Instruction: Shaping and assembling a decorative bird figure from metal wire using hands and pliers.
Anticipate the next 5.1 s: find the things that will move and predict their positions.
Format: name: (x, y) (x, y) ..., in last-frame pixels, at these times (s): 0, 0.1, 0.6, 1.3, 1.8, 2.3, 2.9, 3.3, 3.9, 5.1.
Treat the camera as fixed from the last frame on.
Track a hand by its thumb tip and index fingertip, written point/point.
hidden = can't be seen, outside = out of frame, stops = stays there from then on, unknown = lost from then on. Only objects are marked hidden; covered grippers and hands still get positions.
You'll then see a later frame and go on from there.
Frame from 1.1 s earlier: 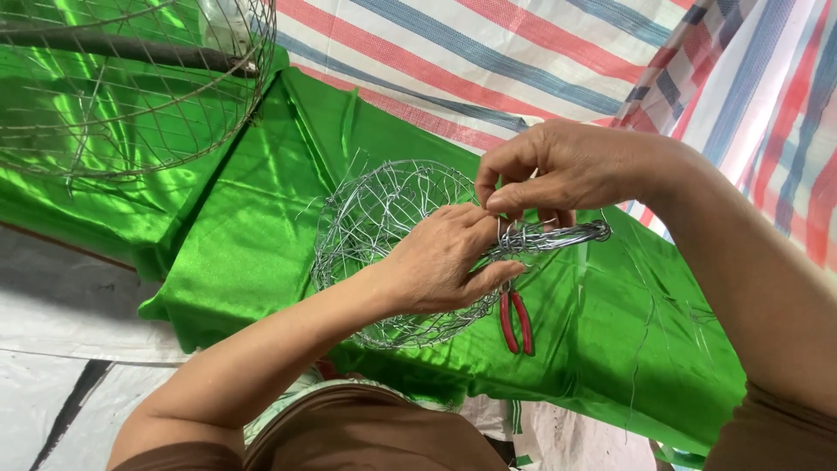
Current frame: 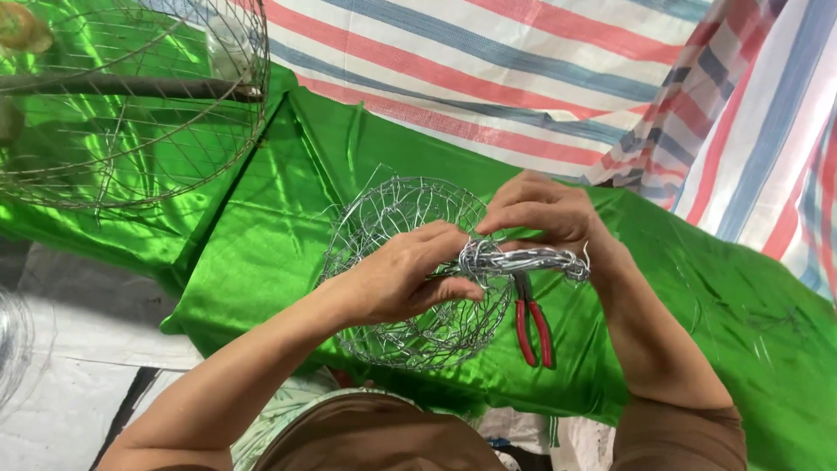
silver wire bird figure: (425, 270) (425, 268) (424, 270) (446, 273) (437, 277) (421, 279) (417, 279) (416, 276) (401, 267) (399, 283)
left hand: (475, 293)/(476, 261) (479, 290)/(478, 260) (477, 283)/(475, 255) (474, 283)/(474, 253) (472, 280)/(467, 253) (473, 272)/(460, 255) (476, 276)/(473, 231) (445, 285)/(437, 195) (452, 255)/(425, 192) (450, 240)/(457, 200)
right hand: (494, 254)/(483, 230) (495, 247)/(490, 237) (504, 209)/(487, 209) (494, 249)/(473, 219) (495, 248)/(474, 238) (504, 271)/(487, 265) (491, 262)/(490, 236) (494, 298)/(517, 251) (463, 243)/(472, 200) (454, 224)/(454, 201)

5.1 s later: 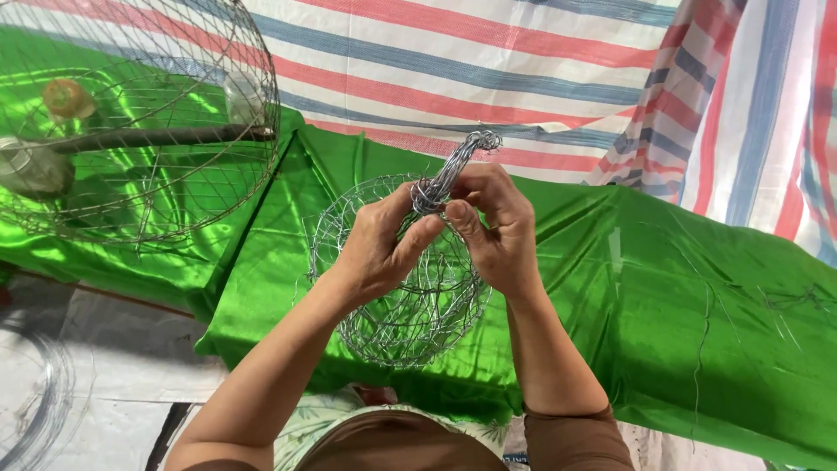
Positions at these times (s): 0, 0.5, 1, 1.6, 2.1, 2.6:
silver wire bird figure: (402, 266) (411, 266) (451, 251) (430, 255) (429, 251) (438, 246)
red-handled pliers: (553, 312) (553, 312) (553, 312) (535, 297) (540, 295) (549, 295)
left hand: (439, 220)/(444, 188) (442, 212)/(444, 197) (434, 198)/(443, 189) (427, 205)/(452, 204) (450, 217)/(462, 210) (474, 207)/(467, 186)
right hand: (442, 206)/(441, 189) (464, 200)/(458, 197) (580, 266)/(590, 261) (523, 315)/(534, 318) (527, 313)/(532, 313) (531, 314)/(539, 312)

